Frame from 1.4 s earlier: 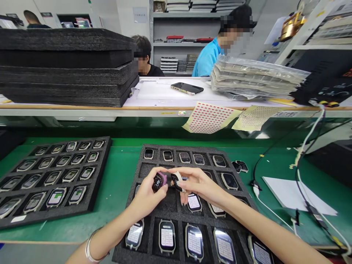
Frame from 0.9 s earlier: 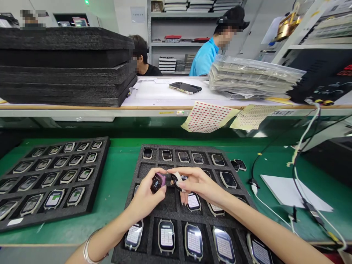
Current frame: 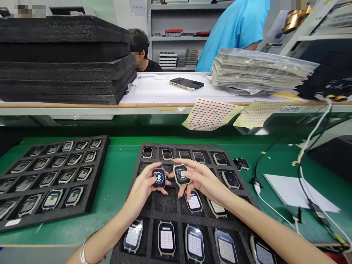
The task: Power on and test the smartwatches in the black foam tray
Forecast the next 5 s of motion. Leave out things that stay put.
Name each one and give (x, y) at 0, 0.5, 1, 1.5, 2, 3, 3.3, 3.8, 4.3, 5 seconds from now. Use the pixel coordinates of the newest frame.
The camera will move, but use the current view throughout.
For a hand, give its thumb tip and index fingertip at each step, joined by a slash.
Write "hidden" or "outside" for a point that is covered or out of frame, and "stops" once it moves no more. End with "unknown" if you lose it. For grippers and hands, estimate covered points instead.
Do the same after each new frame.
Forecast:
purple smartwatch: (159, 177) (159, 178) (144, 169) (145, 170) (133, 162) (151, 173) (152, 177) (152, 179) (150, 178) (148, 177)
white smartwatch: (181, 174) (182, 176) (171, 193) (159, 198) (161, 199) (165, 201) stops
white smartwatch: (136, 191) (136, 191) (136, 191) (136, 191) (136, 191) (175, 172) (179, 179) (177, 180) (177, 185) (178, 184)
left hand: (157, 175)/(162, 164) (157, 175)/(162, 164) (145, 170)/(146, 157) (147, 172)/(146, 157) (135, 163)/(133, 152) (160, 176)/(157, 157) (161, 179)/(159, 162) (159, 183)/(160, 166) (157, 181)/(159, 167) (156, 179)/(155, 162)
right hand: (183, 172)/(173, 159) (182, 173)/(173, 163) (170, 206)/(163, 185) (157, 214)/(157, 188) (140, 196)/(139, 193) (177, 175)/(167, 157) (185, 181)/(169, 165) (182, 182)/(167, 168) (182, 187)/(167, 171) (183, 189)/(169, 171)

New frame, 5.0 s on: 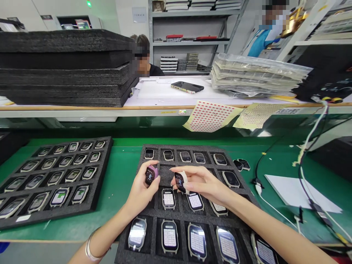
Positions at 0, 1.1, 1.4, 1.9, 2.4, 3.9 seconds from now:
purple smartwatch: (151, 175) (159, 176) (159, 175) (155, 179) (155, 179) (152, 177)
left hand: (159, 177)/(158, 162) (159, 175)/(162, 164) (162, 177)/(163, 164) (163, 181)/(163, 171) (162, 181)/(163, 170) (162, 178)/(160, 168)
right hand: (186, 185)/(171, 169) (183, 175)/(172, 162) (182, 177)/(172, 162) (183, 186)/(173, 170) (182, 184)/(172, 170) (184, 188)/(172, 173)

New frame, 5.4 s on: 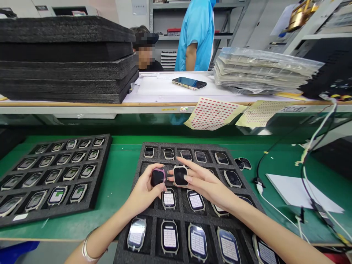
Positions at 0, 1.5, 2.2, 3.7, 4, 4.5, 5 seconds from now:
white smartwatch: (180, 176) (178, 182) (178, 183) (179, 185) (178, 182) (183, 177) (184, 178)
left hand: (166, 182)/(164, 166) (162, 186)/(166, 173) (163, 186)/(166, 172) (161, 185)/(163, 171) (164, 185)/(164, 170) (161, 182)/(166, 168) (162, 183)/(168, 171)
right hand: (186, 175)/(176, 157) (180, 189)/(171, 172) (180, 191)/(170, 173) (181, 194)/(171, 176) (179, 182)/(171, 170) (183, 175)/(175, 160) (181, 176)/(174, 161)

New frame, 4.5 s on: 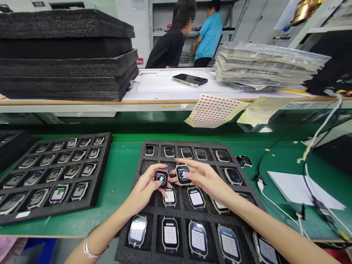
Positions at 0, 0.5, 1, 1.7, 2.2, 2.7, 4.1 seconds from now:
purple smartwatch: (161, 178) (162, 180) (160, 182) (154, 184) (153, 188) (157, 186) (172, 186)
white smartwatch: (183, 175) (184, 176) (178, 171) (168, 174) (168, 174) (168, 174) hidden
white smartwatch: hidden hidden hidden (208, 174) (207, 176) (219, 166) (201, 186)
left hand: (161, 180)/(166, 166) (163, 181)/(168, 169) (161, 189)/(165, 166) (160, 186)/(163, 170) (160, 194)/(159, 173) (169, 191)/(168, 174) (177, 189)/(182, 178)
right hand: (183, 173)/(176, 158) (182, 174)/(175, 159) (175, 181)/(169, 160) (205, 161)/(205, 162) (205, 178)/(203, 167) (216, 164)/(208, 153) (207, 189)/(190, 172)

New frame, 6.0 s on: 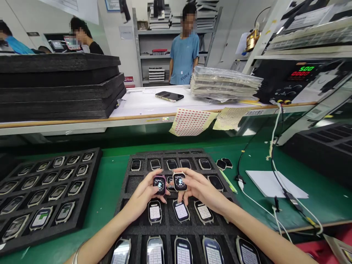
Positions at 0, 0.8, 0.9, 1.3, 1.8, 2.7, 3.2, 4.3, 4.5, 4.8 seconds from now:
purple smartwatch: (159, 185) (160, 187) (160, 186) (160, 186) (158, 187) (153, 184) (152, 188) stops
white smartwatch: (180, 181) (181, 184) (180, 184) (191, 181) stops
white smartwatch: (216, 183) (216, 183) (216, 183) (214, 183) (212, 183) (178, 180) (179, 183) (181, 187) stops
left hand: (159, 185)/(163, 170) (161, 188)/(166, 173) (160, 189)/(165, 172) (163, 186)/(166, 174) (161, 182)/(163, 174) (162, 187)/(159, 169) (160, 191)/(162, 179) (159, 193)/(162, 178) stops
right hand: (181, 178)/(174, 171) (179, 183)/(173, 171) (178, 191)/(173, 168) (191, 188)/(185, 174) (210, 179)/(209, 177) (181, 179)/(173, 170) (183, 183)/(172, 172) (183, 188)/(172, 175) stops

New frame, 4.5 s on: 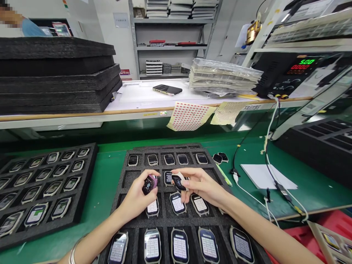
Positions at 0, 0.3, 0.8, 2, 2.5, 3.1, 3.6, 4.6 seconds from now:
purple smartwatch: (150, 184) (149, 182) (149, 181) (158, 183) (157, 182) (156, 183) (140, 171) (131, 177)
white smartwatch: (179, 181) (180, 181) (181, 181) (179, 182) (196, 176) (208, 175) stops
left hand: (155, 188)/(159, 175) (155, 185)/(159, 173) (156, 183)/(156, 170) (159, 183)/(163, 170) (161, 182)/(164, 170) (160, 179)/(163, 172) (148, 177)/(142, 156) (133, 176)/(129, 161)
right hand: (181, 181)/(170, 172) (182, 181)/(171, 171) (184, 179)/(173, 171) (177, 185)/(170, 167) (194, 182)/(190, 168) (204, 171)/(199, 162) (176, 196)/(172, 188) (185, 190)/(176, 173)

